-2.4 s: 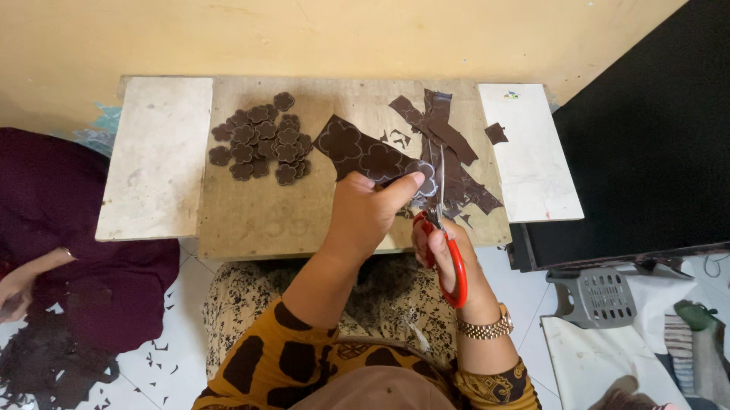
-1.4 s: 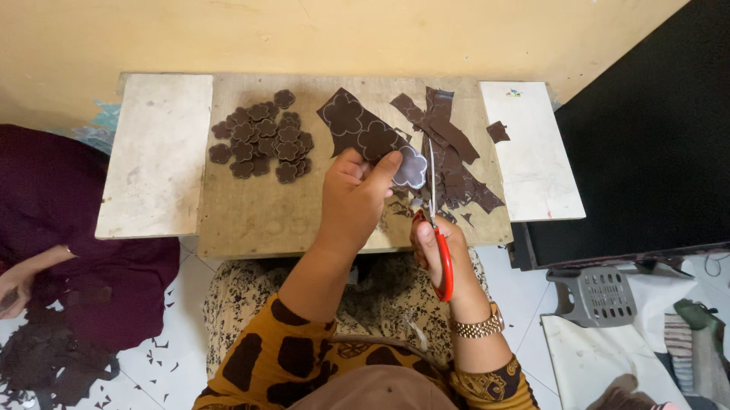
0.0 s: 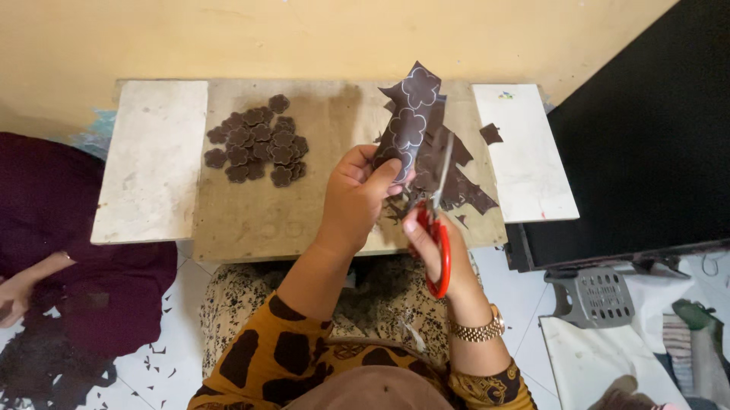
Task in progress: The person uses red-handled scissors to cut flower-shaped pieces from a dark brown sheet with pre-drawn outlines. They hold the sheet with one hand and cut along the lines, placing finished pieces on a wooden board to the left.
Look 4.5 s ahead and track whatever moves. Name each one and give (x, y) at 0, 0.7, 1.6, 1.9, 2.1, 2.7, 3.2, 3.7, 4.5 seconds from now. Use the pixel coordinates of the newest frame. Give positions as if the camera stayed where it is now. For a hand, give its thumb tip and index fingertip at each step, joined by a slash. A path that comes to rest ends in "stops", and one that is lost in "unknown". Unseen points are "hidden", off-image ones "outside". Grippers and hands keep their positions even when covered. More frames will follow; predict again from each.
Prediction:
red-handled scissors: (433, 212) (420, 219) (421, 222) (423, 222) (421, 223) (415, 229) (421, 225) (422, 224) (415, 231)
dark brown sheet with flower outlines: (408, 123) (381, 136) (393, 134) (397, 133) (394, 137) (389, 154) (407, 146) (413, 158) (403, 187)
left hand: (394, 163)/(395, 158) (394, 174)/(395, 177) (396, 174)/(398, 175) (397, 173)/(399, 175) (393, 172)/(396, 175) (383, 170)/(383, 173) (396, 168)/(400, 169) (402, 179)/(401, 183) (386, 186)/(387, 185)
right hand: (409, 221)/(410, 229) (408, 228)/(399, 238) (411, 227)/(407, 244) (414, 227)/(410, 247) (412, 230)/(410, 250) (401, 237)/(411, 255) (410, 231)/(409, 249) (414, 232)/(408, 246) (405, 244)/(414, 258)

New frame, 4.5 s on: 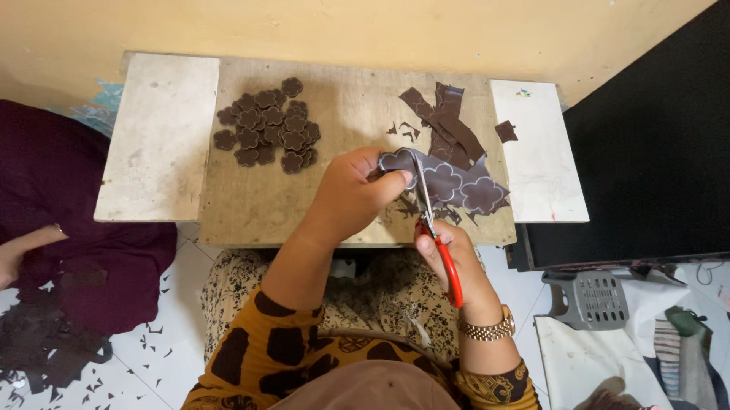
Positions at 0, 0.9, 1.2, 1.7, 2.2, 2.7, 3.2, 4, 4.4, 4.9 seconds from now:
red-handled scissors: (430, 225) (442, 223) (445, 220) (442, 220) (437, 221) (428, 222) (440, 217) (422, 224) (429, 220) (417, 205)
dark brown sheet with flower outlines: (444, 182) (462, 166) (471, 152) (472, 154) (464, 157) (441, 174) stops
brown flower cutout: hidden hidden hidden hidden hidden (404, 167) (419, 163) (390, 163) (405, 157) (391, 148)
left hand: (405, 178)/(406, 177) (426, 181)/(430, 181) (434, 176)/(438, 178) (424, 167)/(427, 169) (415, 167)/(417, 167) (404, 165)/(410, 162) (428, 172)/(431, 167) (400, 167)/(402, 164) (419, 163)/(423, 162) (401, 155)/(406, 151)
right hand: (420, 239)/(427, 254) (436, 232)/(426, 251) (439, 224)/(425, 241) (435, 226)/(421, 242) (424, 228)/(423, 249) (422, 230)/(421, 254) (433, 223)/(421, 243) (414, 232)/(418, 254) (423, 227)/(416, 249) (415, 204)/(413, 234)

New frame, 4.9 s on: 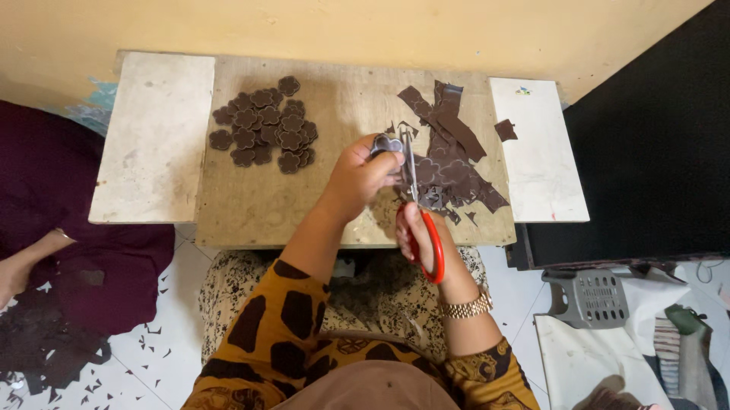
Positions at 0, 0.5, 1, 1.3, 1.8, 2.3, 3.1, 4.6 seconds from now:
red-handled scissors: (414, 206) (401, 200) (419, 204) (446, 209) (448, 211) (471, 201) (474, 201) (434, 218)
dark brown sheet with flower outlines: (440, 175) (440, 175) (440, 175) (440, 175) (441, 194) (495, 192) hidden (354, 131)
brown flower cutout: (388, 148) (367, 150) (306, 132) (306, 132) (306, 132) hidden hidden hidden
left hand: (398, 156)/(403, 152) (375, 157)/(380, 155) (345, 148)/(297, 123) (402, 200)/(376, 146) (397, 182)/(389, 171) (404, 170)/(414, 151) (405, 159)/(404, 148) (419, 160)/(415, 148)
right hand: (412, 205)/(410, 235) (397, 198)/(396, 228) (416, 203)/(407, 228) (439, 201)/(427, 225) (436, 200)/(427, 224) (435, 197)/(433, 204) (430, 207)/(434, 208) (426, 224)/(414, 239)

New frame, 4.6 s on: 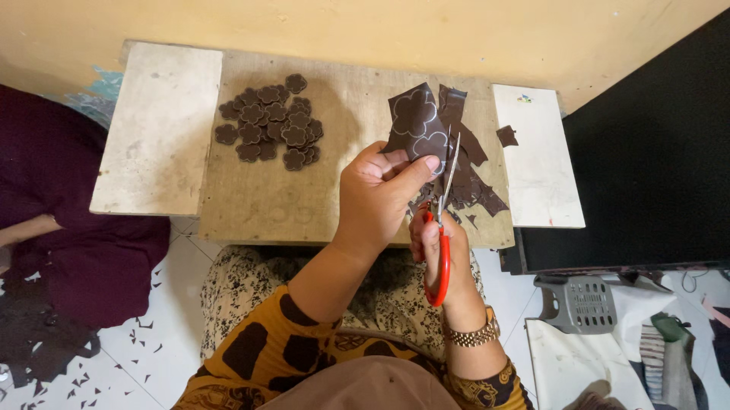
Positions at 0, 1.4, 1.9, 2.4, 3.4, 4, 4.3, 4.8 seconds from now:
dark brown sheet with flower outlines: (416, 129) (408, 141) (408, 161) (411, 162) (400, 140) (430, 138) stops
left hand: (428, 161)/(425, 150) (425, 171)/(421, 153) (431, 180)/(433, 171) (434, 178)/(435, 169) (407, 162)/(411, 150) (417, 169)/(419, 150) (421, 170)/(421, 153) (420, 170)/(421, 157)
right hand: (433, 224)/(418, 239) (435, 233)/(421, 245) (452, 232)/(418, 236) (432, 227)/(424, 237) (421, 215)/(421, 239) (413, 233)/(406, 241) (410, 236)/(408, 240) (422, 229)/(414, 248)

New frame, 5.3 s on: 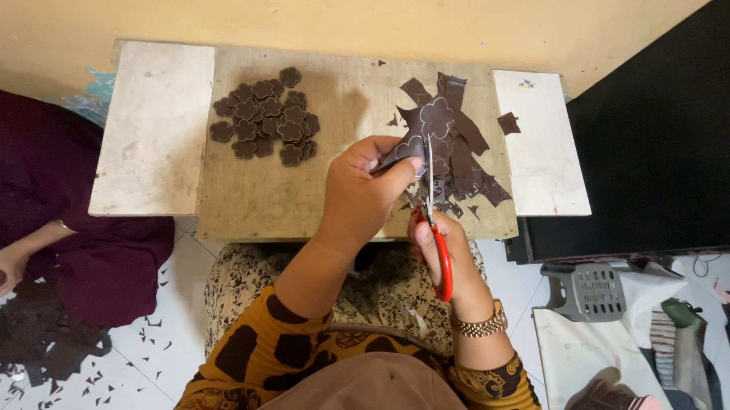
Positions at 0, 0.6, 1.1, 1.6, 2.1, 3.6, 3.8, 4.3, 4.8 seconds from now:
dark brown sheet with flower outlines: (425, 132) (431, 136) (431, 137) (431, 141) (418, 148) (421, 140) (423, 140) (420, 141) (427, 128)
left hand: (415, 162)/(415, 150) (420, 166)/(417, 159) (417, 167)/(414, 159) (419, 172)/(412, 163) (428, 174)/(424, 161) (421, 164)/(418, 160) stops
right hand: (422, 226)/(417, 243) (430, 230)/(415, 239) (430, 228)/(420, 244) (440, 235)/(419, 250) (443, 228)/(420, 241) (431, 225)/(415, 238) (434, 224)/(414, 238) (429, 225)/(421, 246) (427, 216)/(416, 237)

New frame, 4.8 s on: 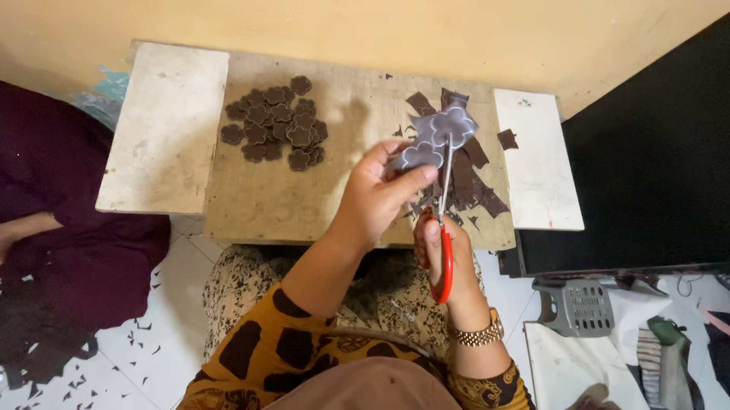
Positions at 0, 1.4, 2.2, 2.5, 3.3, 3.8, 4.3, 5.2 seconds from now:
dark brown sheet with flower outlines: (438, 139) (446, 126) (443, 151) (441, 154) (444, 165) (451, 159) (454, 165) (469, 151)
left hand: (427, 173)/(422, 158) (419, 146)/(425, 145) (416, 160)/(419, 162) (415, 160)/(420, 160) (415, 157)/(412, 146) (424, 165)/(411, 161) (426, 170)/(413, 167) (439, 171)/(425, 173)
right hand: (434, 223)/(421, 244) (434, 214)/(417, 233) (434, 230)/(418, 243) (431, 229)/(421, 245) (431, 234)/(417, 250) (439, 231)/(416, 243) (443, 237)/(420, 245) (438, 226)/(421, 239)

